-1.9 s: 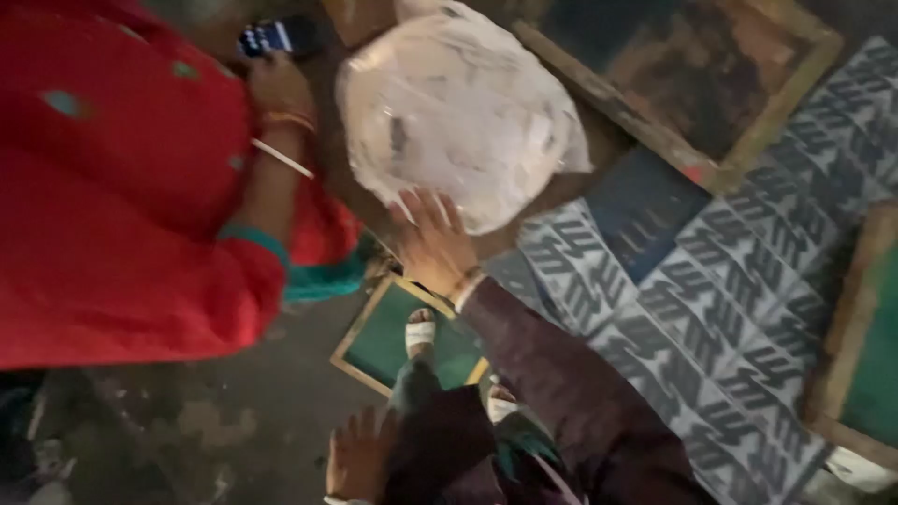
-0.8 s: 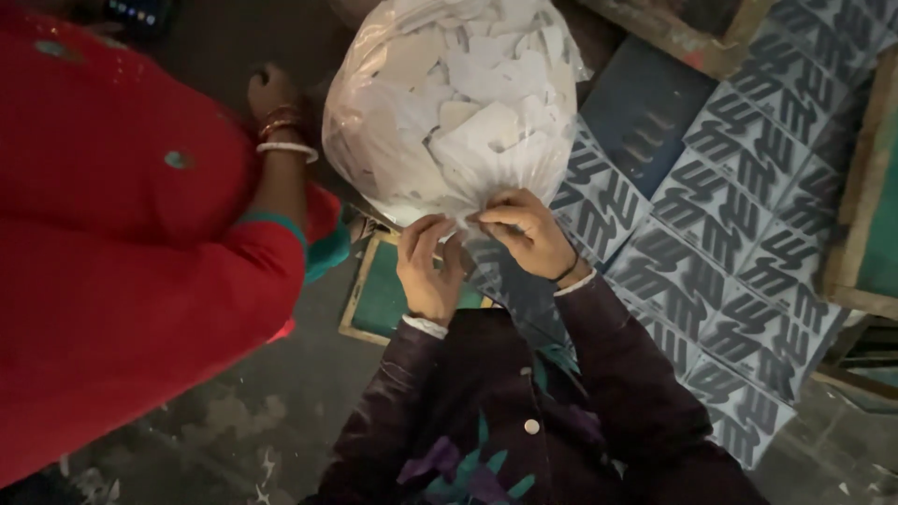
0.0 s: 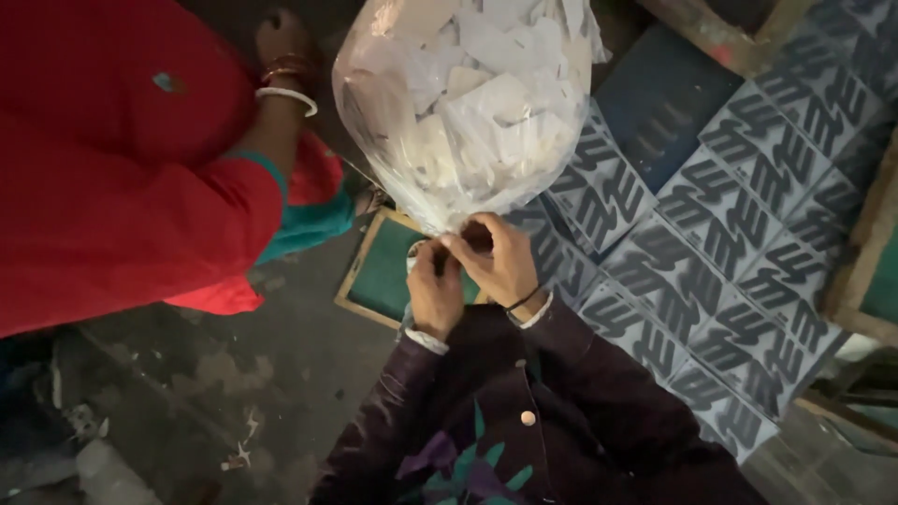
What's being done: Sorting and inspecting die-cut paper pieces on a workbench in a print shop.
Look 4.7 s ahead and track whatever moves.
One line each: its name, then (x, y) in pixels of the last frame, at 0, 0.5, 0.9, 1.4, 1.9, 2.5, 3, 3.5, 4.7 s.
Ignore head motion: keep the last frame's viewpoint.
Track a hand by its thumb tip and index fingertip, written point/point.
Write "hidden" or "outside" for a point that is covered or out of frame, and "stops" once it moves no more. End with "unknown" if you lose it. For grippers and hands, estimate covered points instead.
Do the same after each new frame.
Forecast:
large clear plastic bag of white die-cut pieces: (466, 93) (449, 86) (447, 79) (457, 78) (457, 69) (476, 84) (468, 84) (470, 83) (446, 95)
left hand: (454, 252)/(447, 241) (435, 227)/(450, 208) (428, 218)/(440, 204) (436, 227)/(449, 208) (435, 213)/(441, 195) (448, 226)/(465, 213) (451, 230)/(454, 213) (450, 226)/(456, 212) (360, 245)/(361, 221)
right hand: (451, 234)/(466, 218) (465, 233)/(460, 226) (461, 234)/(464, 225) (461, 221)/(465, 215) (455, 219)/(462, 218) (471, 229)/(466, 224) (460, 234)/(470, 224) (462, 226)/(468, 219) (638, 176)/(641, 181)

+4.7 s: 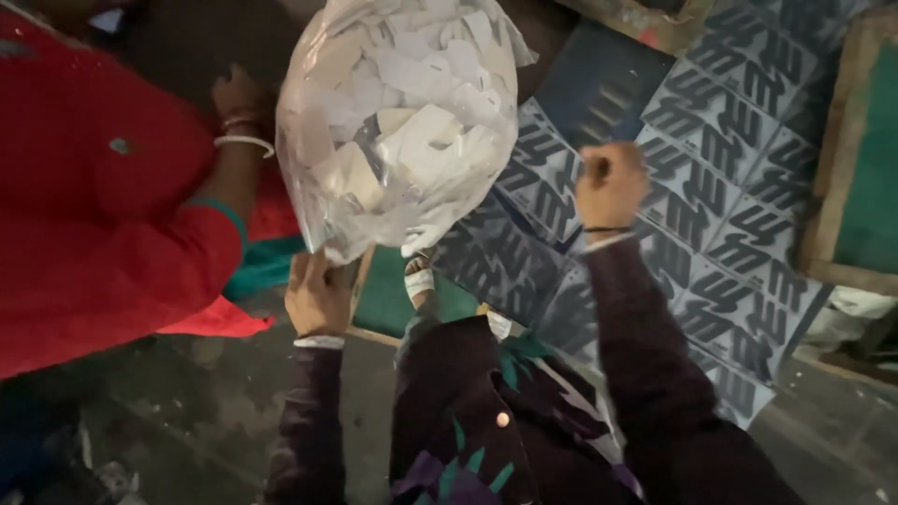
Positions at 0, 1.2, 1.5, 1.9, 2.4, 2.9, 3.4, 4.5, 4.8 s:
large clear plastic bag of white die-cut pieces: (398, 118) (390, 100) (390, 109) (392, 114) (394, 119) (403, 113) (444, 123) (423, 117) (435, 101)
left hand: (339, 271)/(335, 248) (393, 225)/(378, 195) (407, 242)/(389, 237) (391, 242)/(398, 235) (386, 245)/(390, 245) (420, 251)/(413, 237) (488, 259)/(484, 239) (428, 201)/(434, 204) (462, 203)/(447, 205)
right hand: (585, 156)/(590, 159) (422, 230)/(411, 205) (429, 234)/(421, 216) (417, 249)/(412, 233) (423, 276)/(422, 261) (439, 243)/(448, 241) (501, 235)/(504, 236) (461, 231)/(458, 222) (451, 238)/(464, 218)

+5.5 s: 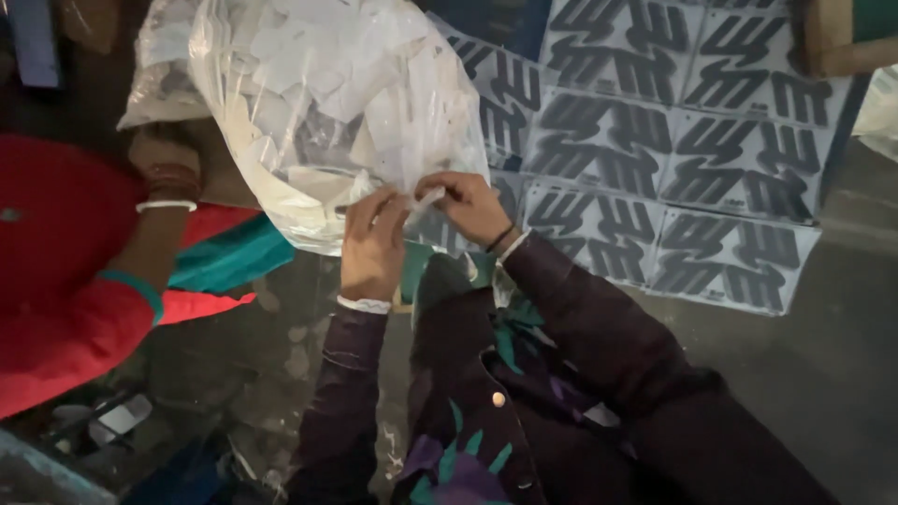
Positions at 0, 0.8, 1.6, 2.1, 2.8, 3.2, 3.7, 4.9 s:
large clear plastic bag of white die-cut pieces: (341, 112) (378, 104) (377, 109) (374, 111) (377, 96) (375, 65) (390, 59) (392, 72)
left hand: (402, 220)/(408, 203) (430, 200)/(428, 206) (420, 240)/(436, 216) (431, 237)/(437, 222) (434, 228)/(443, 212) (444, 184)/(452, 155) (433, 193)/(425, 190) (410, 187)/(414, 173)
right hand: (431, 199)/(419, 193) (447, 231)/(450, 211) (439, 236)/(439, 220) (446, 236)/(451, 215) (456, 228)/(464, 214) (445, 215)/(455, 204) (462, 194)/(449, 172) (456, 177)/(443, 166)

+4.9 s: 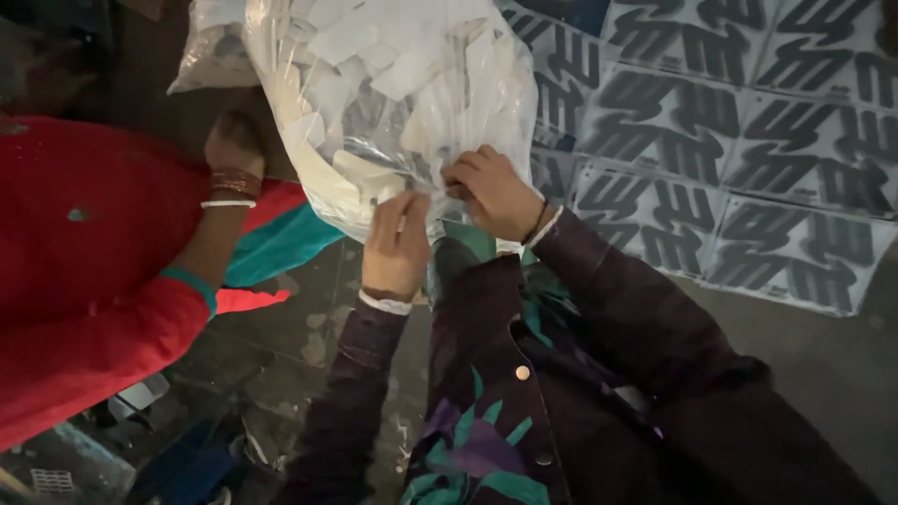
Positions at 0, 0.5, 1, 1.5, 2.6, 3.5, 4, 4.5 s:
large clear plastic bag of white die-cut pieces: (393, 90) (385, 86) (394, 88) (396, 85) (396, 88) (402, 87) (387, 87) (363, 106)
left hand: (409, 204)/(412, 191) (433, 219)/(437, 183) (411, 200)/(409, 192) (443, 204)/(448, 181) (436, 198)/(447, 186) (425, 195)/(425, 186) (420, 208)/(420, 205) (416, 234)/(417, 222)
right hand: (458, 192)/(445, 181) (451, 202)/(447, 185) (461, 194)/(459, 178) (465, 192)/(459, 178) (457, 192)/(460, 183) (469, 191)/(468, 186) (448, 194)/(442, 186) (433, 196)/(426, 192)

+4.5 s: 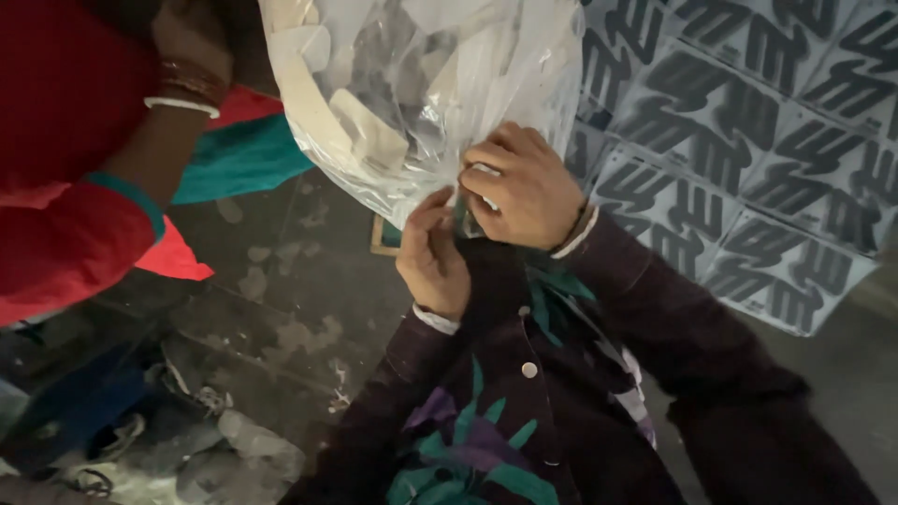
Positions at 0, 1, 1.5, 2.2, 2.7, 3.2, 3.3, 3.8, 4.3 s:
large clear plastic bag of white die-cut pieces: (424, 56) (404, 118) (391, 126) (411, 125) (408, 130) (405, 129) (402, 129) (406, 126) (407, 122)
left hand: (436, 220)/(443, 208) (449, 191)/(435, 170) (458, 200)/(441, 168) (460, 226)/(439, 185) (453, 207)/(434, 172) (450, 204)/(439, 190) (456, 209)/(437, 184) (454, 206)/(443, 186) (463, 196)/(444, 178)
right hand: (475, 186)/(469, 181) (481, 161)/(478, 164) (457, 185)/(438, 173) (480, 182)/(478, 176) (460, 196)/(457, 177) (462, 185)/(458, 175) (464, 187)/(460, 177) (468, 179)/(465, 168) (483, 172)/(482, 173)

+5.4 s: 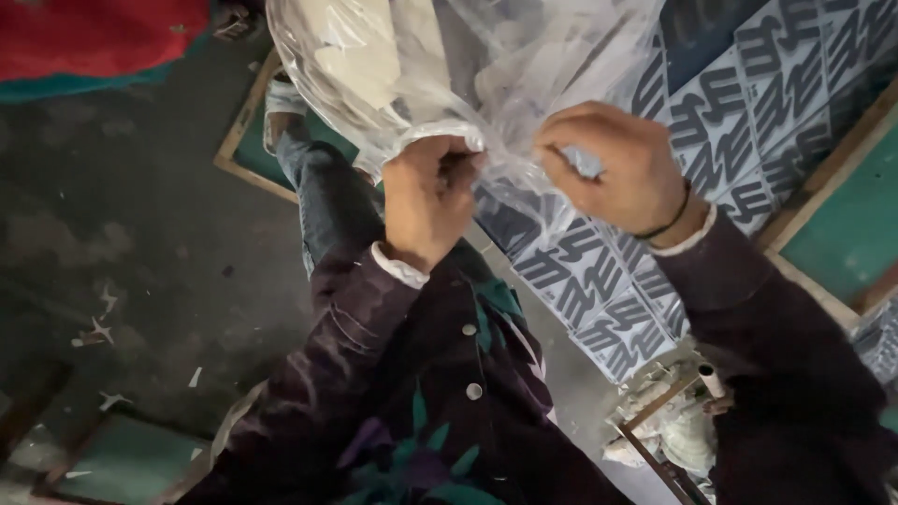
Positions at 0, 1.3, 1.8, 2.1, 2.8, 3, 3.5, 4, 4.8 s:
large clear plastic bag of white die-cut pieces: (463, 56) (480, 37) (496, 23) (496, 20) (495, 26) (484, 30) (479, 21) (489, 21) (473, 20)
left hand: (473, 158)/(465, 148) (462, 184)/(473, 166) (472, 127)/(495, 112) (479, 113)/(489, 108) (490, 145)/(522, 119) (482, 131)/(504, 101) (481, 148)/(487, 127) (468, 147)/(483, 134) (454, 188)/(477, 182)
right hand: (541, 154)/(545, 139) (529, 189)/(538, 146) (476, 154)/(514, 131) (487, 146)/(504, 135) (517, 139)/(517, 158) (510, 139)/(509, 157) (509, 143)/(513, 164) (497, 183)/(530, 178) (506, 112)/(505, 89)

